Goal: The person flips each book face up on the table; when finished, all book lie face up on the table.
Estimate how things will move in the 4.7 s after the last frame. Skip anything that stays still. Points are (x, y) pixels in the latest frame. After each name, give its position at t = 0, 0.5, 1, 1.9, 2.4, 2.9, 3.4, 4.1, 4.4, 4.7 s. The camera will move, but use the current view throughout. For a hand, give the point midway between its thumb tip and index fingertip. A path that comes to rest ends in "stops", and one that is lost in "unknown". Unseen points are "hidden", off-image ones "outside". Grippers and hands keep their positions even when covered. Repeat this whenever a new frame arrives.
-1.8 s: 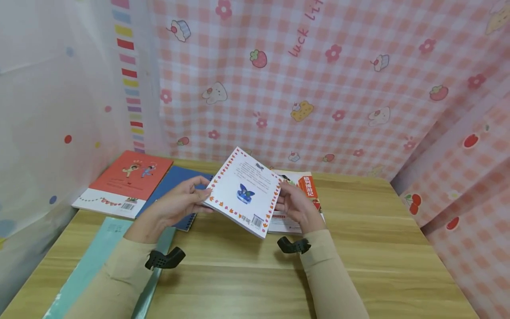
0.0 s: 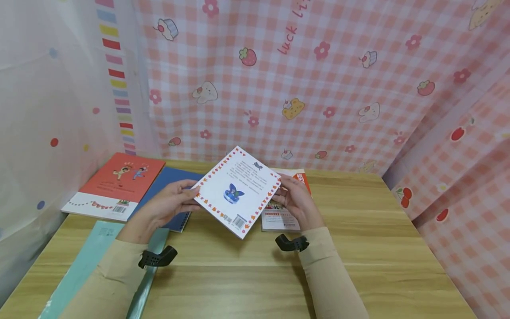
left hand: (202, 186) (202, 185) (201, 184) (198, 181) (195, 181) (194, 179) (197, 180) (200, 179) stops
right hand: (275, 175) (275, 176) (275, 177) (272, 185) (272, 190) (270, 193) (273, 190) (275, 188) stops

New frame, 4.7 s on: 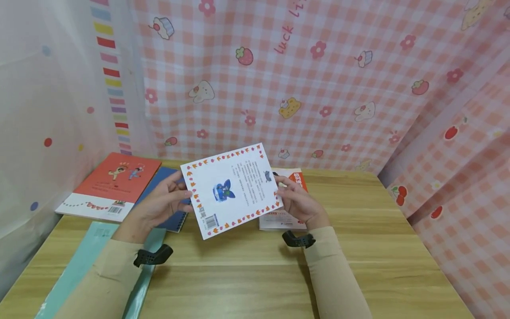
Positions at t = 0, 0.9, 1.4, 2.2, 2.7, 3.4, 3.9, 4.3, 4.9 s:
white book with leaf border and blue illustration: (232, 190) (234, 198) (234, 198) (235, 202) (235, 202) (234, 201) (231, 199) stops
left hand: (198, 178) (197, 181) (197, 181) (198, 182) (198, 183) (195, 179) (199, 183) (210, 204) (214, 211)
right hand: (272, 185) (272, 184) (271, 183) (267, 182) (268, 182) (267, 180) stops

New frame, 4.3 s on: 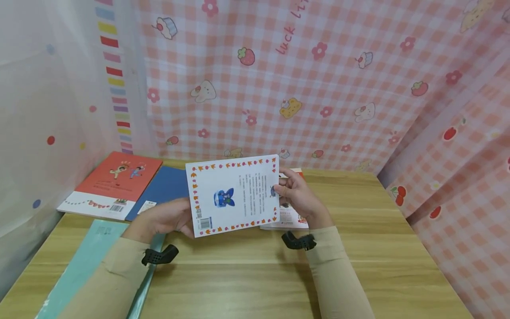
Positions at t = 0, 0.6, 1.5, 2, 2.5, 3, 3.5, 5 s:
white book with leaf border and blue illustration: (234, 194) (232, 194) (238, 202) (241, 199) (240, 206) (241, 205) (241, 199) (242, 194)
left hand: (211, 203) (216, 210) (216, 212) (216, 211) (211, 205) (211, 200) (212, 198) (212, 191)
right hand: (268, 177) (266, 177) (275, 172) (279, 172) (281, 173) (283, 170) (281, 166) (279, 167)

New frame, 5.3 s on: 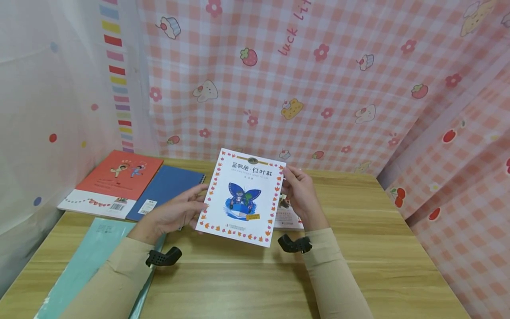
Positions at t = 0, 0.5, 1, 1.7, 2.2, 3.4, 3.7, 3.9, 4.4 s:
white book with leaf border and blue illustration: (241, 196) (240, 190) (237, 186) (230, 180) (229, 181) (232, 193) (231, 194) stops
left hand: (214, 193) (211, 187) (208, 183) (202, 178) (201, 180) (208, 198) (208, 199) (209, 200) (210, 205)
right hand: (279, 167) (276, 164) (268, 170) (259, 175) (257, 177) (257, 185) (258, 186) (258, 187) (257, 190)

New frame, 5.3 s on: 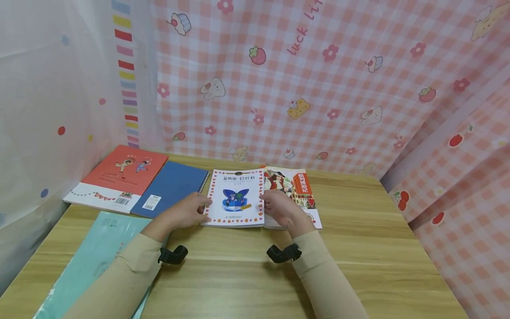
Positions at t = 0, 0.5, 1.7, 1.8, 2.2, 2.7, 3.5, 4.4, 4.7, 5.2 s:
blue spiral notebook: (171, 191) (171, 191) (171, 191) (171, 191) (173, 191) (175, 191) (178, 193) (181, 188) (180, 188) (203, 188)
left hand: (212, 208) (211, 207) (209, 201) (202, 197) (154, 204) (157, 206) (164, 208) (167, 201) (170, 195) (180, 199)
right hand: (258, 193) (256, 194) (242, 206) (243, 205) unknown

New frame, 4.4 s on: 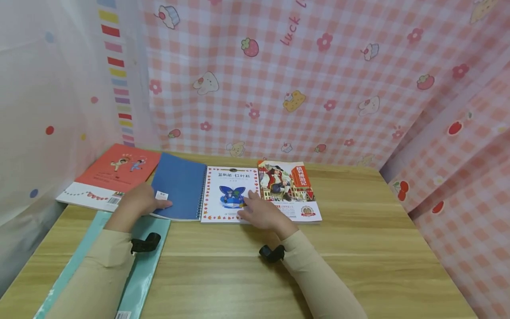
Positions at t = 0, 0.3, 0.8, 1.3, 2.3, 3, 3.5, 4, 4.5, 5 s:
blue spiral notebook: (177, 186) (176, 186) (198, 185) (205, 187) (207, 186) (215, 183) (216, 176) (218, 171) (219, 170) (219, 166)
left hand: (163, 199) (167, 193) (177, 197) (188, 199) (194, 192) (198, 187) (195, 179) (196, 180) stops
right hand: (240, 202) (240, 202) (240, 200) (238, 199) (233, 196) (232, 191) (233, 187) (236, 186) (239, 184) (243, 183)

